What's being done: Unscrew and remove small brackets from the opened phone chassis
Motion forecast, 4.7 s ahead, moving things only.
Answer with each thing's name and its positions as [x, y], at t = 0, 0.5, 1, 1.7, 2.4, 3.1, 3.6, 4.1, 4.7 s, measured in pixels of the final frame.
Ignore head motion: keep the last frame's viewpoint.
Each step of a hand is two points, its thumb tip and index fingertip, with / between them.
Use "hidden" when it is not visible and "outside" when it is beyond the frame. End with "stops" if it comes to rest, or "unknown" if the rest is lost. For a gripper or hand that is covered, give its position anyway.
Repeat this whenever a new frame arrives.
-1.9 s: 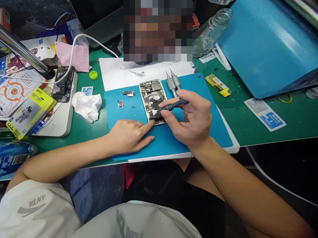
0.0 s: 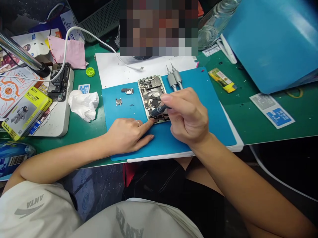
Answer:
right hand: [168, 110]/[165, 100] [159, 115]/[162, 99] [163, 113]/[166, 97] [157, 114]/[161, 99] [160, 115]/[156, 102] [157, 115]/[157, 103] [157, 114]/[159, 103] [196, 99]/[254, 62] [188, 70]/[193, 56]

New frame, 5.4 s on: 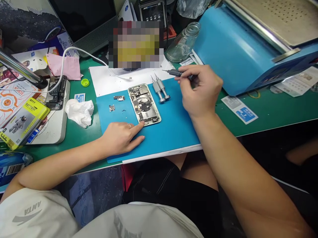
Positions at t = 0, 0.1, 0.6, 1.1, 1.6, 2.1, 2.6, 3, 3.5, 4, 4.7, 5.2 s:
dark gray precision screwdriver: [182, 75] [177, 79] [164, 84] [164, 85] [155, 89] stops
silver-gray precision screwdriver: [162, 87] [162, 87] [162, 87] [162, 87] [162, 87] [158, 85] [192, 66] [173, 87] [176, 99] [178, 105] [190, 91] [190, 92]
right hand: [183, 78]/[178, 78] [179, 81]/[173, 82] [169, 88]/[164, 89] [159, 96]/[164, 99] [159, 95]/[162, 97] [160, 92]/[162, 96] [191, 74]/[195, 74] [199, 68]/[198, 70] [176, 88]/[171, 89] [178, 109]/[171, 109] [178, 103]/[197, 78] [176, 103]/[198, 77]

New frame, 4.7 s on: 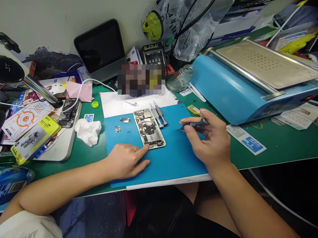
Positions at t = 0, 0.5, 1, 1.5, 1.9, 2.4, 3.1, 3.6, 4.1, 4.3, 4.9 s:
silver-gray precision screwdriver: [195, 124] [194, 124] [195, 124] [195, 124] [193, 125] [195, 125] [192, 128] [179, 135] [164, 129] [163, 130] [161, 130]
left hand: [149, 163]/[148, 146] [149, 162]/[148, 146] [150, 163]/[149, 148] [150, 164]/[149, 148] [150, 164]/[149, 149] [150, 164]/[149, 149] [151, 165]/[150, 149] [151, 165]/[149, 149] [151, 166]/[151, 152] stops
right hand: [184, 129]/[200, 110] [182, 129]/[201, 109] [182, 129]/[209, 109] [181, 131]/[203, 111] [181, 131]/[200, 113] [181, 131]/[200, 116] [180, 132]/[202, 117] [169, 138]/[193, 125] [157, 132]/[172, 121] [155, 134]/[170, 121] [154, 135]/[167, 123]

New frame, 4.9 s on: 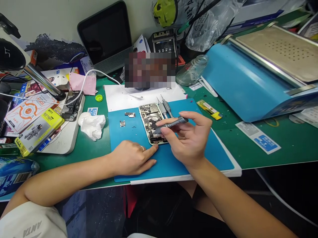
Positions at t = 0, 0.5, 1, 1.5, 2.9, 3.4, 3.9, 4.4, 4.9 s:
silver-gray precision screwdriver: [170, 124] [169, 126] [169, 126] [168, 127] [162, 130] [156, 130] [158, 130] [170, 127] [169, 128]
left hand: [155, 162]/[156, 147] [154, 163]/[156, 147] [154, 163]/[155, 147] [154, 163]/[155, 147] [154, 162]/[155, 147] [155, 162]/[155, 148] [154, 155]/[150, 154] [146, 139]/[144, 135] [148, 141]/[145, 136]
right hand: [161, 130]/[177, 117] [161, 130]/[178, 116] [160, 130]/[176, 114] [159, 131]/[173, 114] [154, 134]/[161, 119] [150, 135]/[153, 124] [151, 134]/[156, 122] [162, 129]/[171, 115] [161, 131]/[168, 117]

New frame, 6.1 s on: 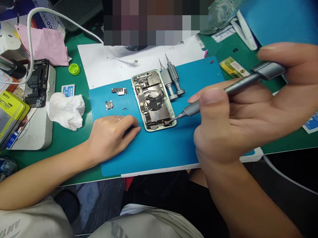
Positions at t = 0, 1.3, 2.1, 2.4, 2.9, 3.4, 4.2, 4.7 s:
silver-gray precision screwdriver: [230, 91] [205, 96] [197, 100] [198, 99] [196, 99] [197, 98] [200, 96] [196, 101]
left hand: [139, 128]/[133, 128] [139, 128]/[132, 128] [135, 129]/[114, 129] [140, 135]/[114, 129] [126, 129]/[124, 133] [112, 116]/[107, 120] [130, 137]/[120, 133] [151, 162]/[152, 139]
right hand: [204, 98]/[259, 48] [184, 101]/[232, 61] [181, 101]/[212, 65] [181, 100]/[214, 63] [178, 105]/[214, 66] [181, 101]/[214, 65] [183, 99]/[217, 62] [176, 104]/[222, 64]

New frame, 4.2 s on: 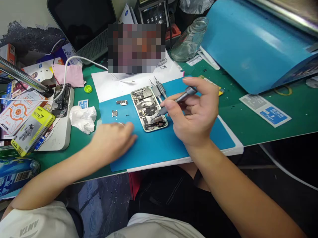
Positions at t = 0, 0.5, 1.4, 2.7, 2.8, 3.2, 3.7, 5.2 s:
silver-gray precision screwdriver: [176, 101] [174, 104] [176, 101] [160, 116] [159, 117] [158, 117] [194, 96] [177, 98]
left hand: [134, 137]/[126, 134] [152, 154]/[152, 138] [151, 149]/[149, 132] [151, 149]/[150, 133] [151, 149]/[149, 133] [150, 149]/[149, 134] [150, 150]/[150, 132] [121, 104]/[120, 99]
right hand: [167, 104]/[181, 82] [163, 107]/[182, 84] [166, 107]/[182, 87] [152, 122]/[158, 107] [151, 123]/[161, 104] [149, 124]/[164, 102] [180, 97]/[193, 88] [186, 102]/[172, 106]

